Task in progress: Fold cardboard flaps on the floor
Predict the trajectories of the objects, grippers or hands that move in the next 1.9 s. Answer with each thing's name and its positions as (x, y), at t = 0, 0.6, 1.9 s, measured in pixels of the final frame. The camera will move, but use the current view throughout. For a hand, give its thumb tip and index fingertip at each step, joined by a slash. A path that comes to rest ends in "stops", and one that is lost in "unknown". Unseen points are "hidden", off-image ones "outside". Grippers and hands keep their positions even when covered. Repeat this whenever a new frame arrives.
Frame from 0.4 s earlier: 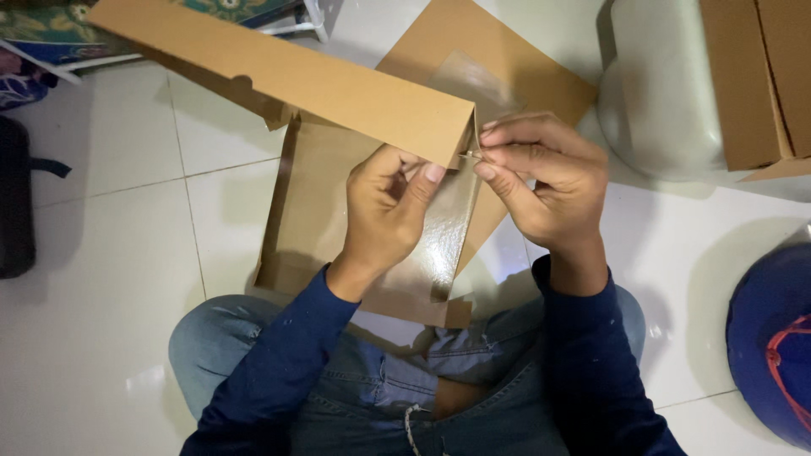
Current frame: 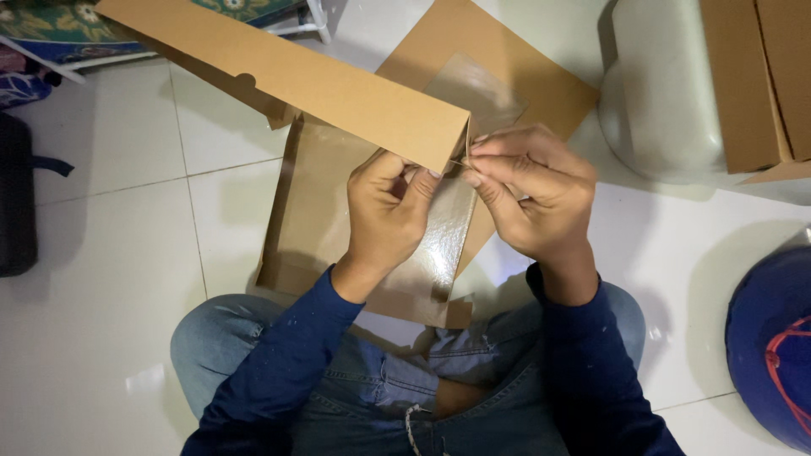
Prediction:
brown cardboard box with flaps: (352, 124) (346, 132) (368, 112)
left hand: (435, 163)/(440, 169) (440, 163)/(447, 156) (425, 172)/(429, 134)
right hand: (467, 166)/(469, 166) (453, 176)/(459, 169) (462, 168)/(498, 116)

